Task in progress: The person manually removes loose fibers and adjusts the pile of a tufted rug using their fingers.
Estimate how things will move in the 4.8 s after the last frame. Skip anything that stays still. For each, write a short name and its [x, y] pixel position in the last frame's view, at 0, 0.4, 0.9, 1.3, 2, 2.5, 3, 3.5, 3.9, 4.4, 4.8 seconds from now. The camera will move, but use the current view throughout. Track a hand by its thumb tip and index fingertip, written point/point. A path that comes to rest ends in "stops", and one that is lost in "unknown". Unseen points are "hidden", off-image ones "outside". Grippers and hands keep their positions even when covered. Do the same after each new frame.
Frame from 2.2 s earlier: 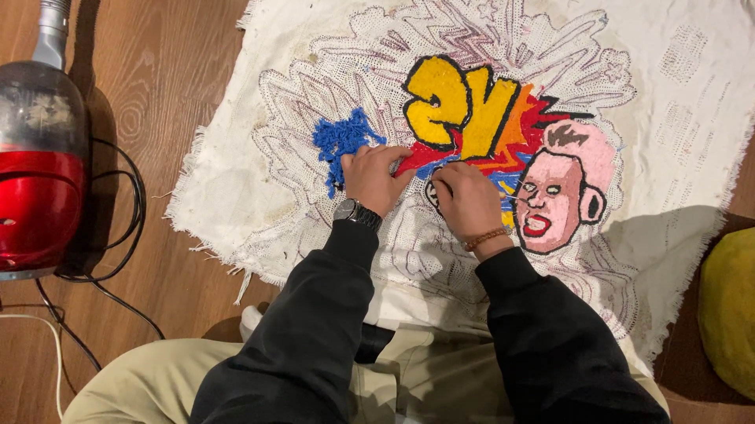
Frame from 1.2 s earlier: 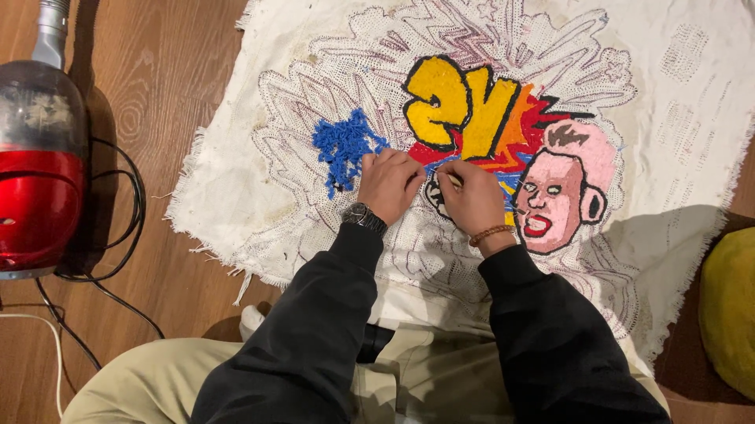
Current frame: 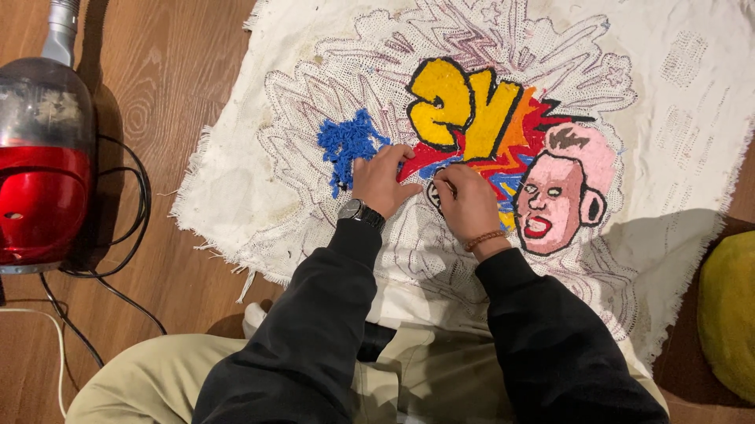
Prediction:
left hand: [418, 194]/[412, 159] [417, 194]/[412, 159] [418, 193]/[413, 158] [419, 193]/[413, 157] [419, 192]/[413, 157] [419, 194]/[414, 159] [418, 195]/[413, 158] [418, 193]/[413, 156] [426, 190]/[421, 165] [421, 176]/[416, 176] [407, 167]/[403, 167]

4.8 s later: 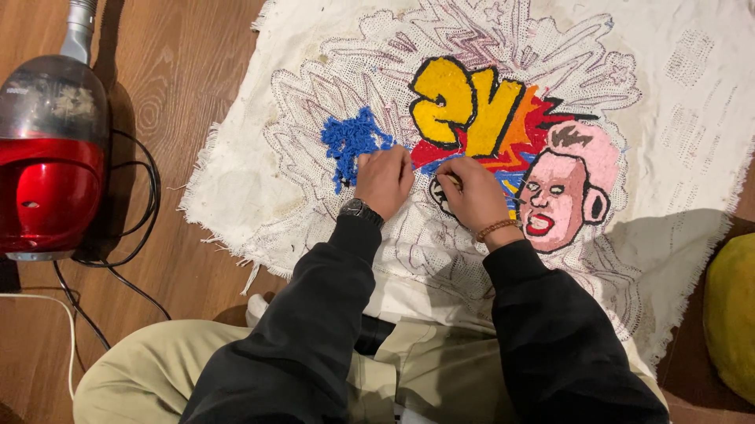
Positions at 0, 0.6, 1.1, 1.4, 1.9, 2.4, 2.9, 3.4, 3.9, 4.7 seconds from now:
small thin metal picking tool: [451, 179] [453, 171] [446, 179] [444, 178] [440, 168] [441, 176] [445, 178] [445, 179] [437, 176] [448, 178]
left hand: [409, 165]/[405, 165] [424, 174]/[425, 171] [411, 166]/[412, 154] [416, 175]/[417, 164] [417, 184]/[418, 163] [419, 186]/[420, 164] [422, 179]/[423, 165] [408, 161]/[408, 164] [417, 182]/[414, 159] [420, 170]/[419, 170]

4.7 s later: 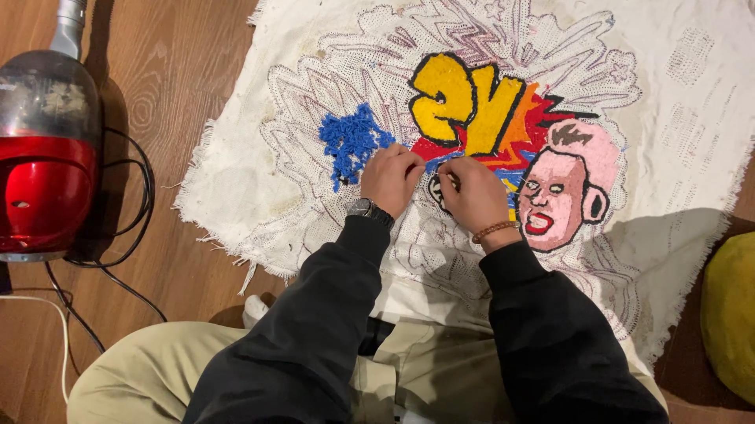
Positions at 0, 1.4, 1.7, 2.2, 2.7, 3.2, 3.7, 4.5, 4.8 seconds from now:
left hand: [421, 170]/[420, 169] [418, 179]/[420, 157] [410, 160]/[408, 155] [431, 181]/[431, 163] [431, 179]/[431, 164] [432, 178]/[431, 165] [424, 166]/[423, 167] [430, 173]/[431, 163] [429, 171]/[428, 169]

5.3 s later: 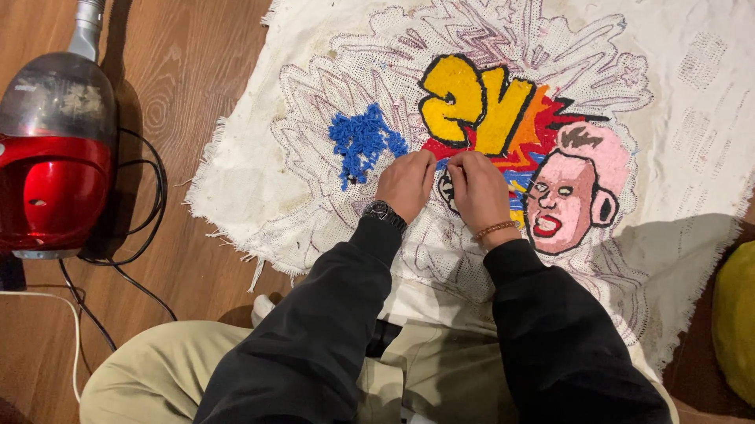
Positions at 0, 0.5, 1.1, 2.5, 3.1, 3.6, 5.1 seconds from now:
left hand: [432, 163]/[431, 168] [431, 170]/[433, 167] [411, 150]/[414, 130] [434, 167]/[431, 169] [436, 176]/[432, 165] [435, 184]/[430, 165] [437, 183]/[431, 165]

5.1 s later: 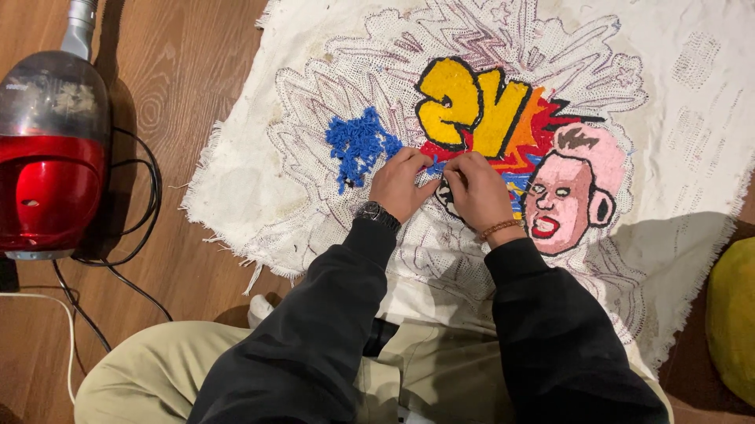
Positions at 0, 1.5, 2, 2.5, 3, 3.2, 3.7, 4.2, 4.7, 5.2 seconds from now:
small thin metal picking tool: [451, 172] [447, 174] [447, 174] [447, 174] [445, 174] [446, 173] [446, 174] [447, 173] [470, 170] [554, 148]
left hand: [436, 184]/[430, 166] [406, 160]/[407, 154] [420, 177]/[410, 162] [417, 179]/[407, 163] [419, 179]/[409, 164] [420, 179]/[410, 164] [419, 181]/[409, 165] [417, 177]/[410, 167] [427, 174]/[431, 167] [428, 171]/[427, 167]
right hand: [447, 176]/[446, 174] [444, 177]/[443, 179] [443, 175]/[443, 176] [443, 176]/[443, 177] [442, 177]/[442, 180] [442, 176]/[442, 178] [443, 177]/[443, 178] [442, 177]/[444, 177] [460, 166]/[460, 164] [541, 138]/[540, 135]

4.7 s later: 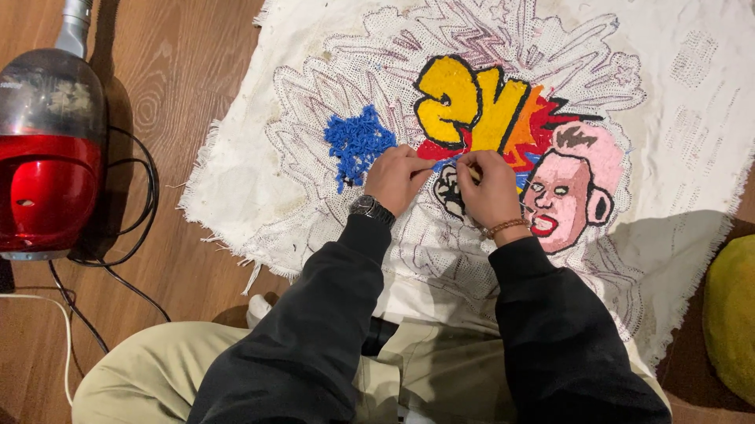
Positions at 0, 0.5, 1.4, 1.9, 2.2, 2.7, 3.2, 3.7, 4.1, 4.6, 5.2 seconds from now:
small thin metal picking tool: [471, 171] [555, 148] [451, 175] [450, 177] [449, 177] [445, 173] stops
left hand: [427, 174]/[432, 168] [429, 171]/[427, 167] [424, 177]/[424, 172] [412, 158]/[409, 158] [429, 182]/[424, 162] stops
right hand: [461, 166]/[461, 164] [542, 138]/[541, 135] [446, 177]/[446, 176] [447, 178]/[445, 178] [446, 177]/[445, 178] stops

